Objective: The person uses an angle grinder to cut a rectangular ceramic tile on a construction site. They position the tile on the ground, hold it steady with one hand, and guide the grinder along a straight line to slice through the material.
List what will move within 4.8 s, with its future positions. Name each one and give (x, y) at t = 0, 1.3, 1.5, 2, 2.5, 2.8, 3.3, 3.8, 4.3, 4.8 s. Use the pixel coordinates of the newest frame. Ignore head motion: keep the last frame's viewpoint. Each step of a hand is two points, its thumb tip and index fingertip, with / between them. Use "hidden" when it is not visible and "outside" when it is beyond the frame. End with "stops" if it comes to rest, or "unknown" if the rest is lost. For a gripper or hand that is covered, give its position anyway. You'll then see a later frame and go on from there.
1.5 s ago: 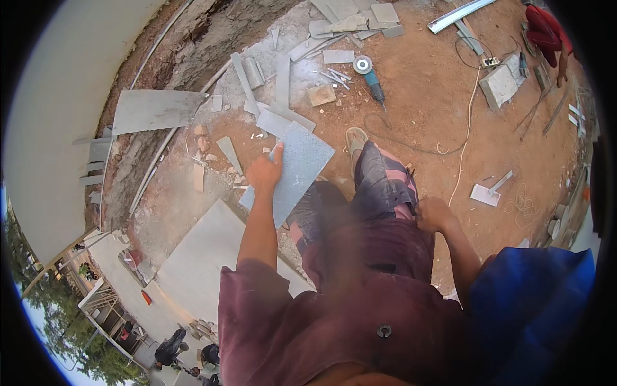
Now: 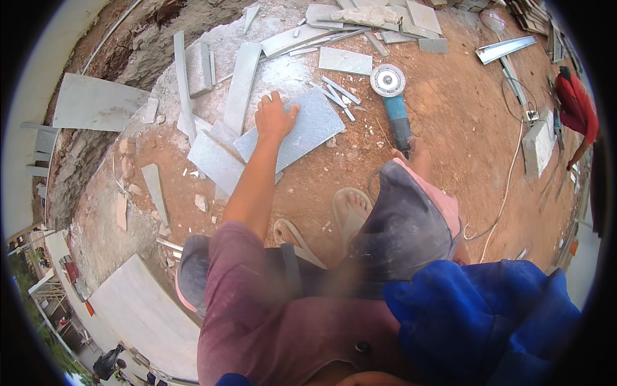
blue-gray speckled rectangular tile: (292, 130) (290, 134) (290, 134) (290, 134) (290, 134) (290, 134) (281, 138) stops
teal angle grinder: (396, 112) (382, 128) (389, 124) (401, 122) (396, 122) (388, 120) (333, 105) (317, 104) stops
left hand: (297, 108)/(276, 100) (398, 140)/(374, 135) (398, 138)/(381, 133) (387, 181)/(387, 186) (382, 179)/(384, 180) (381, 181)/(379, 181) (311, 128)/(290, 106) stops
right hand: (395, 150)/(411, 140) (374, 161)/(382, 144) (374, 159)/(379, 143) (383, 155)/(387, 147) (376, 154)/(381, 147) (373, 152)/(378, 148) (337, 141)/(346, 128) (324, 138)/(332, 129) stops

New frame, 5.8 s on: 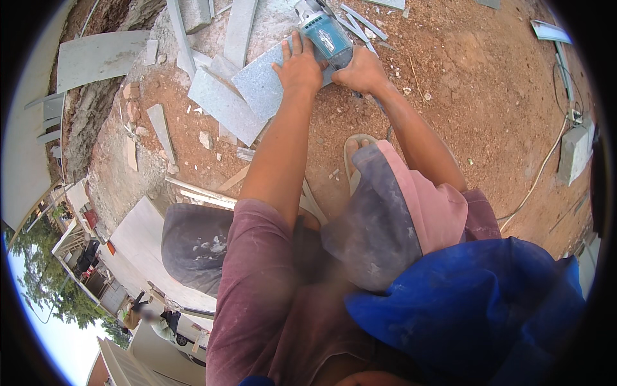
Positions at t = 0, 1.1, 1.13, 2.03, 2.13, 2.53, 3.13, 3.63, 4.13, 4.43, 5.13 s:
teal angle grinder: (327, 37) (329, 39) (329, 39) (331, 42) (332, 42) (333, 44) (335, 47) (336, 50) (338, 54) (339, 54) (342, 57)
right hand: (337, 77)/(352, 69) (340, 81)/(354, 71) (340, 81)/(354, 71) (343, 85)/(353, 75) (344, 85)/(355, 76) (345, 86)/(356, 76) (347, 89)/(359, 83) (348, 92)/(359, 84) (348, 94)/(361, 88) (349, 96)/(362, 87) (350, 100)/(363, 86)

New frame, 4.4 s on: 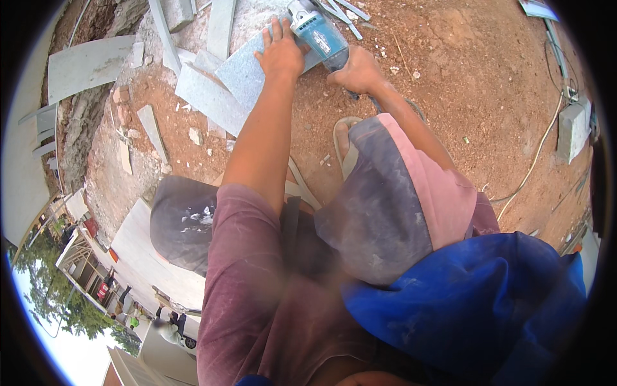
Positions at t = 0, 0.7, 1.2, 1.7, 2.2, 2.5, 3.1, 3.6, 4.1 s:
teal angle grinder: (321, 38) (324, 40) (326, 42) (327, 45) (329, 48) (330, 50) (333, 54) (334, 55) (336, 59)
right hand: (334, 78)/(348, 69) (336, 82)/(349, 68) (338, 83)/(349, 70) (339, 87)/(351, 74) (338, 90)/(351, 78) (341, 92)/(353, 81) (344, 95)/(356, 80) (346, 97)/(358, 82) (346, 102)/(357, 85)

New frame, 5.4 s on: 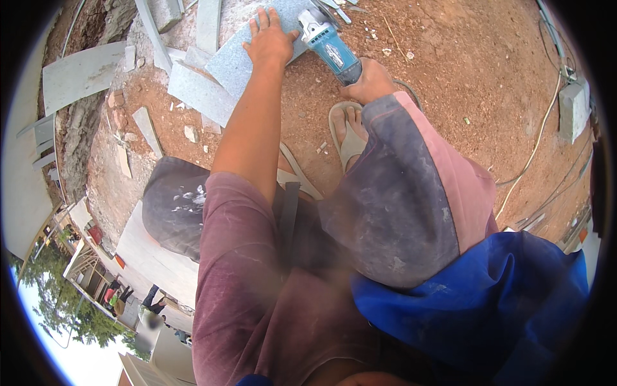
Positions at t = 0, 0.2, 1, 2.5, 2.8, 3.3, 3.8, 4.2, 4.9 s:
blue-gray speckled rectangular tile: (256, 53) (257, 53) (269, 46) (258, 53) stops
teal angle grinder: (333, 51) (334, 51) (379, 40) (311, 25) (301, 15) (299, 13) (299, 14) (306, 20) (308, 23)
right hand: (345, 91)/(355, 74) (347, 92)/(356, 76) (375, 84)/(384, 72) (327, 65)/(338, 49) (322, 53)/(334, 49) (319, 51)/(330, 48) (318, 53)/(329, 49) (325, 61)/(335, 55) (326, 65)/(338, 58)

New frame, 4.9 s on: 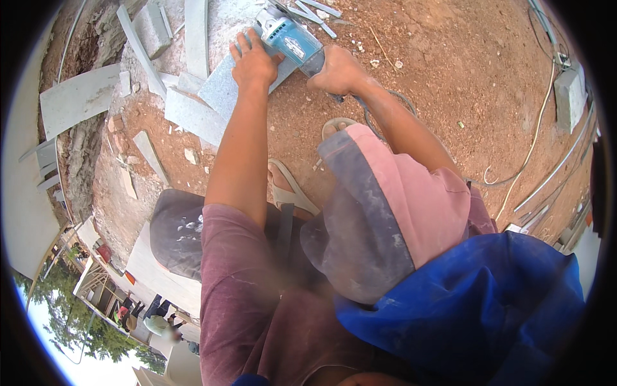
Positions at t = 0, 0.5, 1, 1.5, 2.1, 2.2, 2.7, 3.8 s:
teal angle grinder: (293, 42) (297, 46) (298, 47) (298, 47) (303, 52) (302, 52) (309, 58) (315, 65)
right hand: (314, 85)/(327, 75) (319, 87)/(331, 76) (320, 89)/(332, 79) (319, 87)/(331, 78) (325, 96)/(336, 87) (324, 95)/(336, 86) (329, 100)/(344, 91) (333, 107)/(345, 94)

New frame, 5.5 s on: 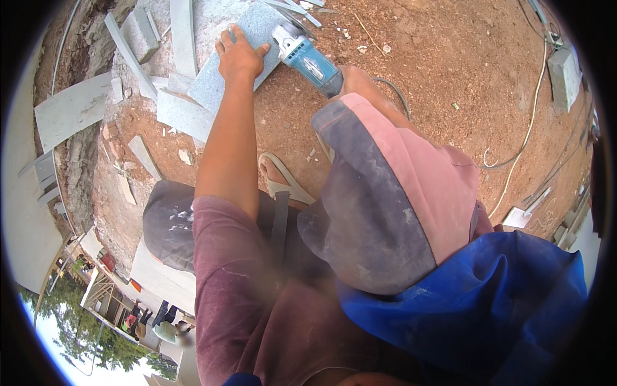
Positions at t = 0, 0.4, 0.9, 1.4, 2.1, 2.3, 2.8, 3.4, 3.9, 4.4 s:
blue-gray speckled rectangular tile: hidden hidden (239, 60) (239, 60) (237, 68) stops
teal angle grinder: (311, 64) (314, 67) (316, 67) (308, 58) (286, 40) (281, 35) (265, 25) (257, 21) stops
right hand: (328, 99)/(340, 88) (327, 101)/(344, 93) (325, 101)/(341, 92) (322, 95)/(336, 82) (308, 77)/(316, 64) (307, 73)/(314, 62) (292, 61)/(302, 52) (284, 55)/(295, 44) stops

